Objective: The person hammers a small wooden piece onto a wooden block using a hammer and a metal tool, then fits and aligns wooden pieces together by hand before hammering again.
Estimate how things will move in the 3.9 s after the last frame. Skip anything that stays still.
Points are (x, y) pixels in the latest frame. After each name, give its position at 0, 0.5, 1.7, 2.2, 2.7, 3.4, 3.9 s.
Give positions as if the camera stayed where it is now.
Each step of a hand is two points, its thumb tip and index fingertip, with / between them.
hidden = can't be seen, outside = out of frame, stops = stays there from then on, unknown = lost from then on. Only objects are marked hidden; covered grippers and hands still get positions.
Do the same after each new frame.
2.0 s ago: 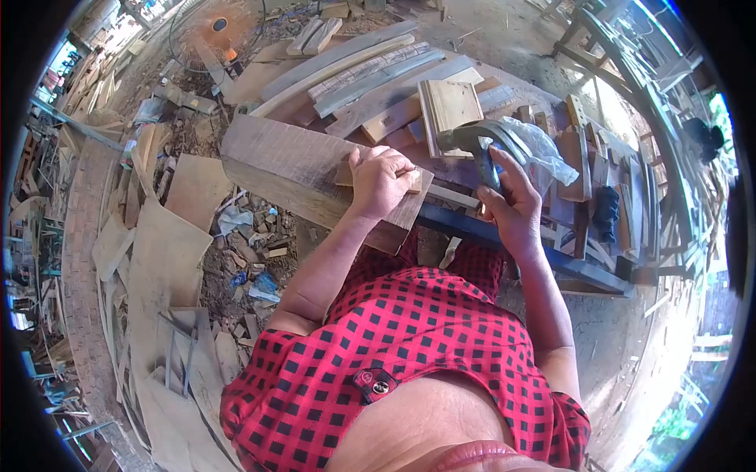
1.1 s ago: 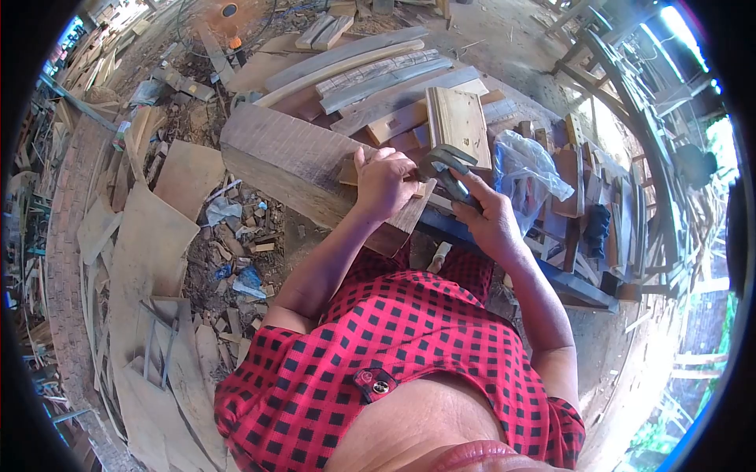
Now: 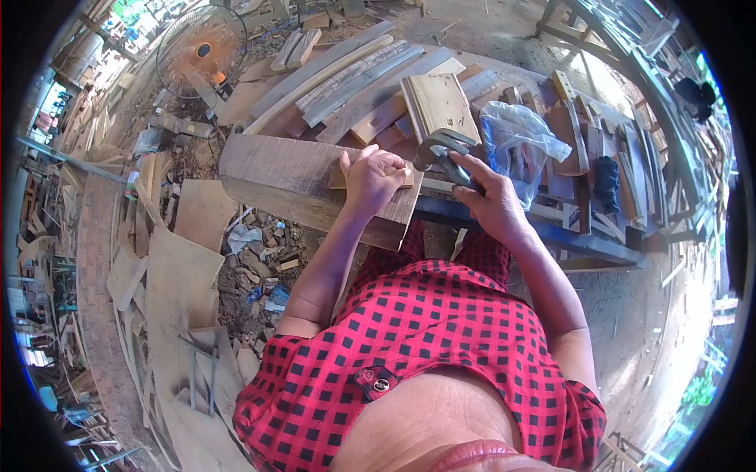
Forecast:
claw hammer with dark handle: (455, 166) (448, 156) (434, 157) (433, 155) (443, 149) (433, 139) (422, 120)
right hand: (458, 191)/(453, 153) (448, 184)/(446, 149) (444, 179)/(431, 143) (445, 181)/(436, 146) (449, 179)/(442, 140) (444, 169)/(431, 128) (437, 159)/(419, 118)

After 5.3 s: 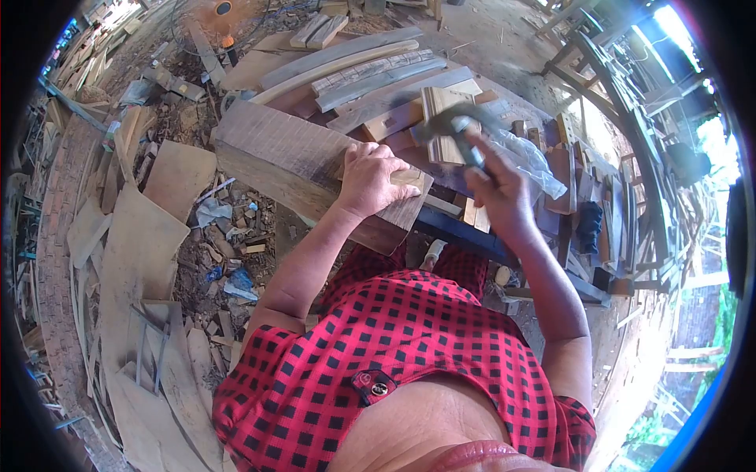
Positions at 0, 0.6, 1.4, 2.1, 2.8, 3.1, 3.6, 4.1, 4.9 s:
claw hammer with dark handle: (465, 143) (460, 130) (451, 170) (466, 146) (468, 166) (461, 175) (473, 130) (431, 136) (410, 166)
small flat light wooden strip: (384, 172) (384, 173) (383, 177) (388, 175) (393, 176) (392, 173) (392, 167) (368, 178) (371, 180)
left hand: (415, 194)/(406, 168) (415, 194)/(409, 169) (411, 200)/(390, 168) (411, 199)/(390, 166) (414, 199)/(394, 166) (415, 200)/(396, 167) (414, 181)/(394, 155) (381, 189)/(372, 165) (390, 192)/(376, 173)
right hand: (467, 177)/(467, 137) (469, 160)/(463, 120) (459, 181)/(446, 162) (471, 152)/(458, 141) (473, 169)/(457, 157) (467, 178)/(450, 161) (479, 149)/(472, 120) (443, 158)/(433, 125) (420, 187)/(410, 153)

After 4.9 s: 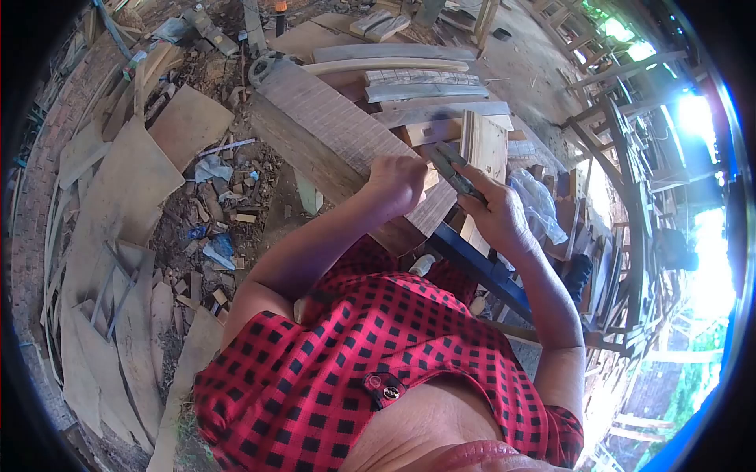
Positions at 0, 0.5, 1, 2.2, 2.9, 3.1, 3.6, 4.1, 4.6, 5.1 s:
claw hammer with dark handle: (457, 178) (475, 169) (462, 180) (471, 178) (506, 146) (467, 179) (523, 179) (510, 233) (442, 249) (446, 230)
left hand: (423, 197)/(413, 176) (422, 196)/(414, 178) (424, 197)/(419, 180) (420, 191)/(423, 165) (419, 192)/(421, 167) (420, 193)/(420, 168) (426, 195)/(420, 167) (430, 202)/(434, 164) (417, 167)/(412, 161) (417, 169)/(412, 160)
right hand: (462, 200)/(460, 167) (476, 196)/(477, 161) (466, 201)/(465, 169) (475, 199)/(471, 167) (500, 178)/(503, 143) (468, 202)/(469, 171) (522, 207)/(529, 172) (504, 255)/(513, 233) (470, 268)/(457, 247) (469, 254)/(456, 227)

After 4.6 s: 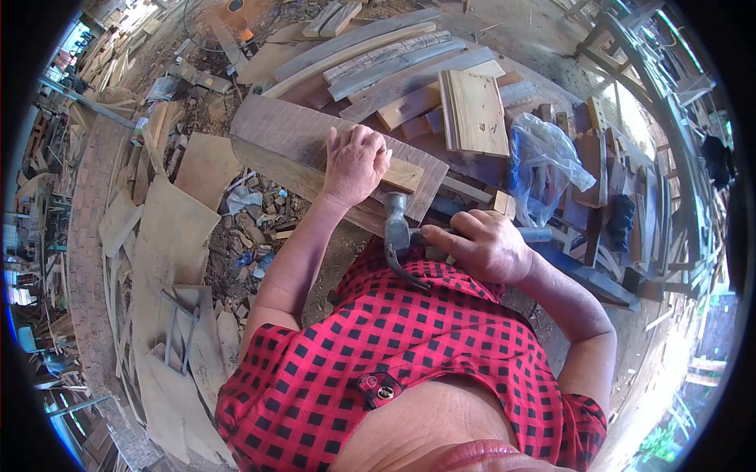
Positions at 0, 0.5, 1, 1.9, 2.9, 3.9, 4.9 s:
claw hammer with dark handle: (416, 237) (421, 214) (418, 234) (450, 180) (433, 210) (585, 162) (570, 182)
small flat light wooden strip: (385, 168) (386, 167) (390, 167) (387, 166) (392, 162) (393, 160) (411, 160)
left hand: (386, 152)/(379, 148) (388, 154)/(379, 147) (392, 148)/(383, 146) (390, 145)/(384, 142) (393, 146)/(389, 137) (406, 169)/(393, 144) (397, 154)/(411, 149)
right hand: (457, 250)/(429, 232) (457, 233)/(428, 208) (457, 249)/(430, 225) (466, 193)/(459, 162) (461, 219)/(441, 195) (582, 179)/(592, 162) (566, 195)/(574, 182)

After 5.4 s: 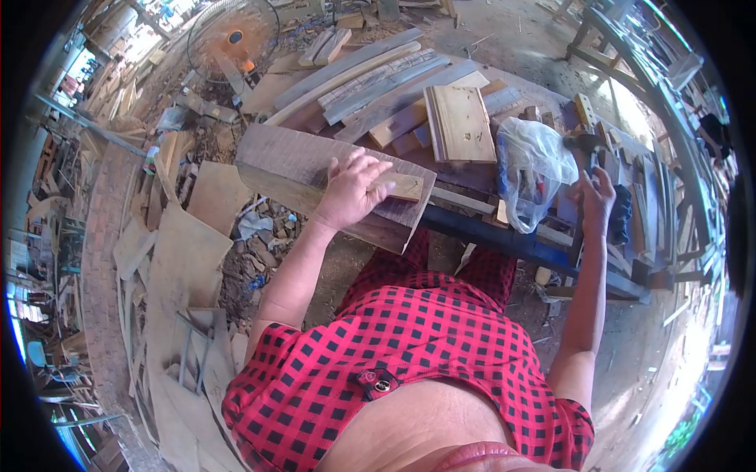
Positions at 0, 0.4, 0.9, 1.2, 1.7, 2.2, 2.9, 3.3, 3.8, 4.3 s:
claw hammer with dark handle: (588, 169) (486, 170) (414, 211) (411, 212) (415, 200) (437, 169) (439, 180) (485, 186) (489, 197) (491, 200)
small flat light wooden strip: (385, 184) (386, 184) (384, 177) (383, 178) (395, 172) (396, 176) (393, 176) (379, 160) (368, 158) (383, 169)
left hand: (390, 189)/(384, 165) (379, 164)/(371, 164) (382, 159)/(375, 154) (384, 163)/(376, 158) (387, 160)/(378, 155) (390, 157)/(387, 155) (389, 159)/(386, 151) (380, 173)/(370, 150) (368, 160)/(372, 154) (382, 168)/(381, 170)
right hand: (580, 173)/(582, 165) (495, 194)/(489, 158) (445, 221)/(413, 198) (440, 223)/(410, 201) (444, 206)/(422, 187) (444, 189)/(437, 158) (446, 197)/(436, 168) (483, 193)/(484, 182) (483, 201)/(483, 200) (482, 204)/(482, 200)

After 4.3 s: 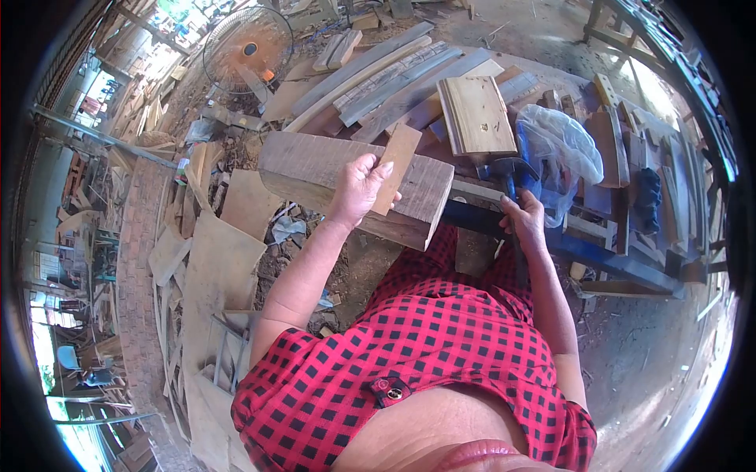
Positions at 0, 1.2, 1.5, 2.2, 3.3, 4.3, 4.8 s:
small flat light wooden strip: (395, 168) (457, 217) (460, 213) (452, 220) (450, 233) (402, 166) (408, 149)
left hand: (393, 167)/(394, 169) (445, 222)/(453, 206) (444, 240)/(447, 216) (434, 241)/(437, 200) (448, 241)/(457, 216) (379, 118)/(373, 117) (391, 108)/(391, 113)
right hand: (504, 197)/(505, 193) (492, 194)/(486, 184) (498, 198)/(487, 179) (488, 216)/(484, 189) (479, 209)/(485, 205) (434, 176)/(440, 185) (510, 218)/(523, 190)

